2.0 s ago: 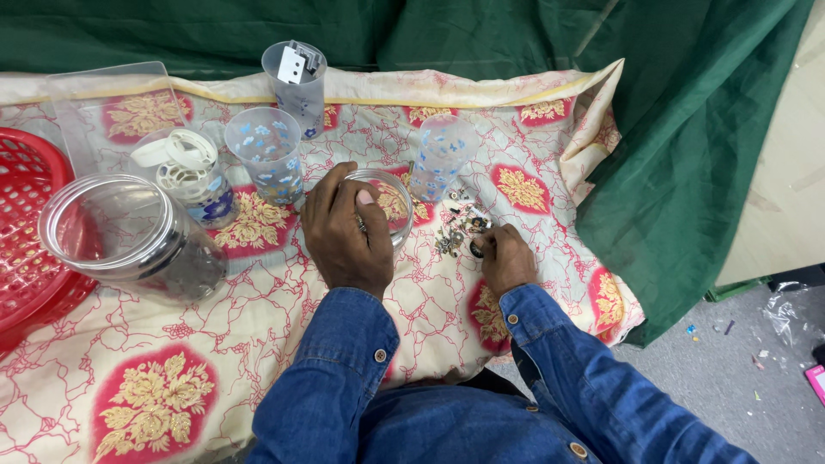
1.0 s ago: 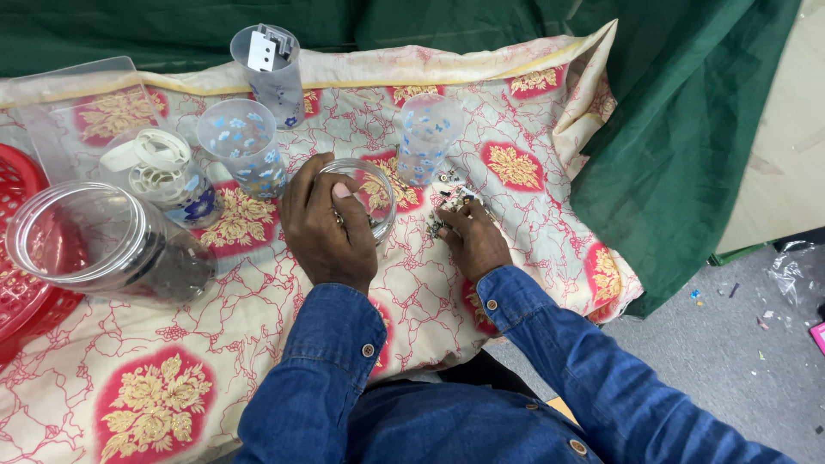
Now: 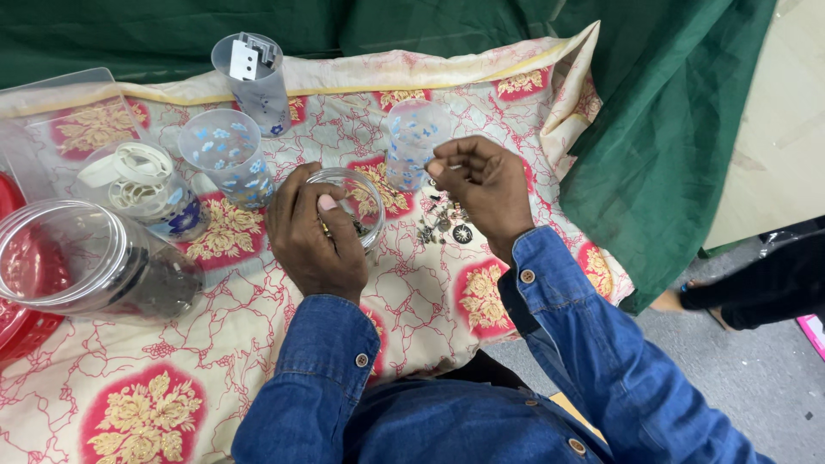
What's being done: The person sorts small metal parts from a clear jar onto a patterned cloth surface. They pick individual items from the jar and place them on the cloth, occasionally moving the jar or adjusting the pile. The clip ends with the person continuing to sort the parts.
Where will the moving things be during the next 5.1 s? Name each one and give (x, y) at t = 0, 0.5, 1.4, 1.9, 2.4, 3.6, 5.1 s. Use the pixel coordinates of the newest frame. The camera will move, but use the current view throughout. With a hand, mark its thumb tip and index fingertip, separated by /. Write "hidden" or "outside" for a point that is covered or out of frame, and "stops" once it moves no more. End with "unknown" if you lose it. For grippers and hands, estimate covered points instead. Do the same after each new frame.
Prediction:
right hand: (433, 176)/(439, 161) (379, 189)/(376, 171) (420, 240)/(430, 232) (424, 242)/(432, 240) (429, 240)/(439, 239) (434, 240)/(436, 236) (351, 197)/(343, 187)

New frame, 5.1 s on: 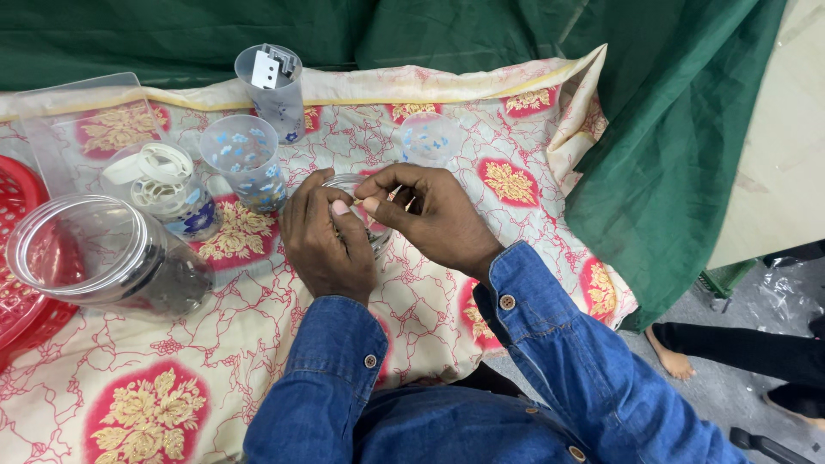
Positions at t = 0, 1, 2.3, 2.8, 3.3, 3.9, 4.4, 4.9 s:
left hand: (339, 203)/(345, 202) (339, 207)/(343, 201) (344, 200)/(340, 194) (339, 198)/(335, 188) (337, 197)/(333, 187) (337, 196)/(329, 176) (330, 199)/(326, 181) (337, 196)/(338, 189)
right hand: (366, 205)/(358, 195) (432, 248)/(430, 227) (447, 204)/(448, 199) (406, 179)/(403, 170) (404, 200)/(404, 178) (383, 232)/(386, 223) (389, 219)/(398, 215) (381, 165)/(366, 152)

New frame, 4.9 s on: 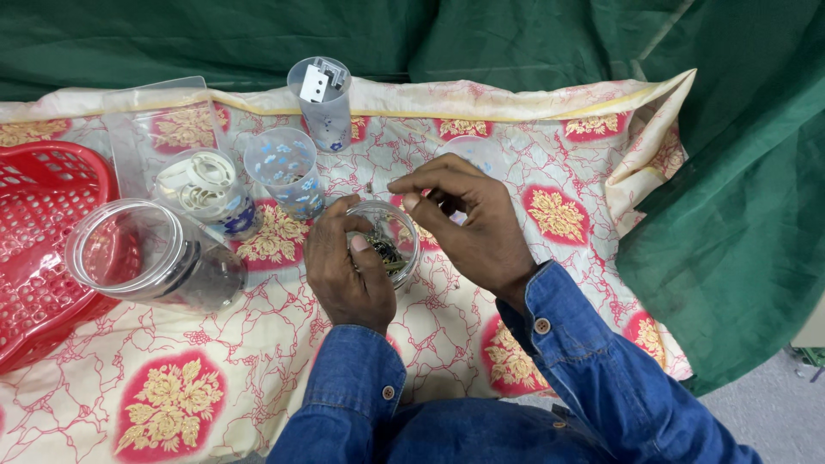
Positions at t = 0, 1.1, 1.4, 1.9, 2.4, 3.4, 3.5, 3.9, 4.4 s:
right hand: (410, 205)/(396, 191) (422, 289)/(424, 272) (418, 298)/(416, 271) (420, 291)/(420, 276) (421, 293)/(418, 275) (453, 263)/(465, 264) (452, 255)/(463, 255) (412, 227)/(415, 218) (435, 235)/(444, 224)

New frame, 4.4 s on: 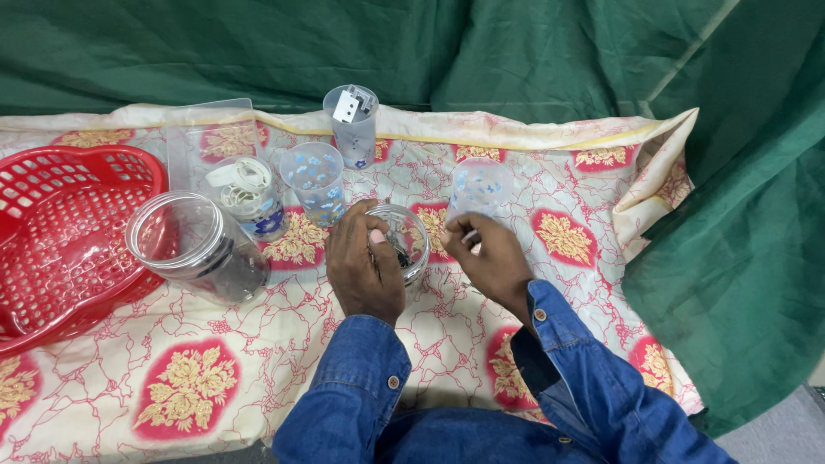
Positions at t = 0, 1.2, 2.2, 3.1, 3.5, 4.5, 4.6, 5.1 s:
right hand: (443, 244)/(452, 235) (457, 225)/(461, 229) (466, 268)/(474, 244) (484, 265)/(485, 259) (478, 268)/(485, 263) (482, 266)/(486, 253) (481, 266)/(485, 257) (484, 256)/(490, 252)

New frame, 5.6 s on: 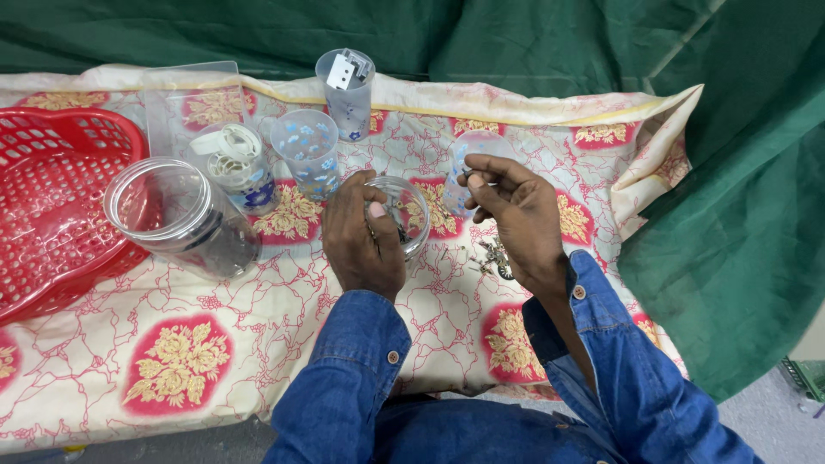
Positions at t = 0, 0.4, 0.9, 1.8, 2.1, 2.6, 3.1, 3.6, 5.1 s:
small clear jar of metal parts: (392, 219) (391, 218) (391, 212) (386, 203) (388, 204) (377, 220) (333, 229) (333, 224) (330, 223)
small dark screw: (465, 174) (460, 182) (427, 159) hidden hidden hidden hidden hidden hidden
left hand: (375, 203)/(379, 196) (373, 202)/(379, 199) (378, 200)/(380, 190) (381, 196)/(375, 168) (379, 202)/(366, 165) (344, 197)/(345, 187) (294, 192)/(292, 187) (295, 199)/(305, 176) (288, 203)/(298, 176)
right hand: (474, 186)/(468, 165) (468, 190)/(465, 171) (434, 165)/(431, 149) (385, 202)/(395, 183) (389, 198)/(401, 189) (403, 217)/(398, 199) (397, 200)/(402, 203) (376, 162)/(377, 165) (374, 224)/(378, 216)

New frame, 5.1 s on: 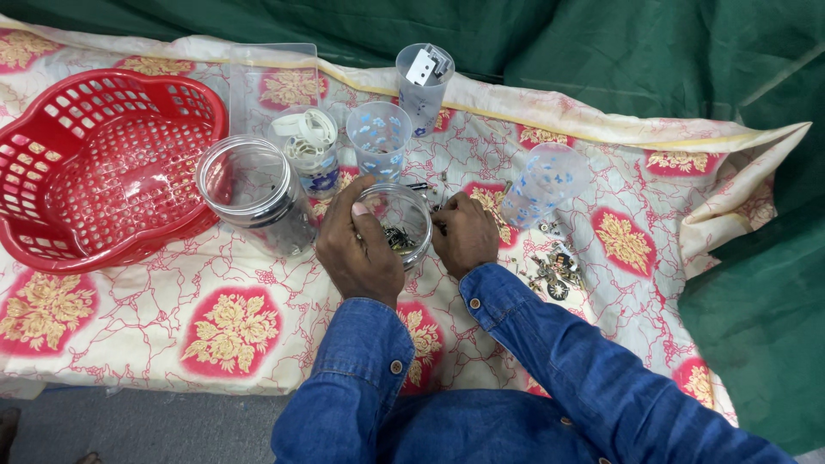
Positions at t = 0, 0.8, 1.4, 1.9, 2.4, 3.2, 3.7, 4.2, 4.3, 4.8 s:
thin metal pin: hidden hidden hidden hidden hidden (431, 172) (403, 187) hidden hidden hidden
right hand: (428, 227)/(433, 220) (421, 188)/(415, 178) (455, 188)/(449, 180) (447, 236)/(446, 220) (447, 239)/(450, 231) (443, 183)/(444, 177) (414, 201)/(411, 190) (459, 233)/(456, 208) (459, 239)/(453, 213) (475, 237)/(468, 224)

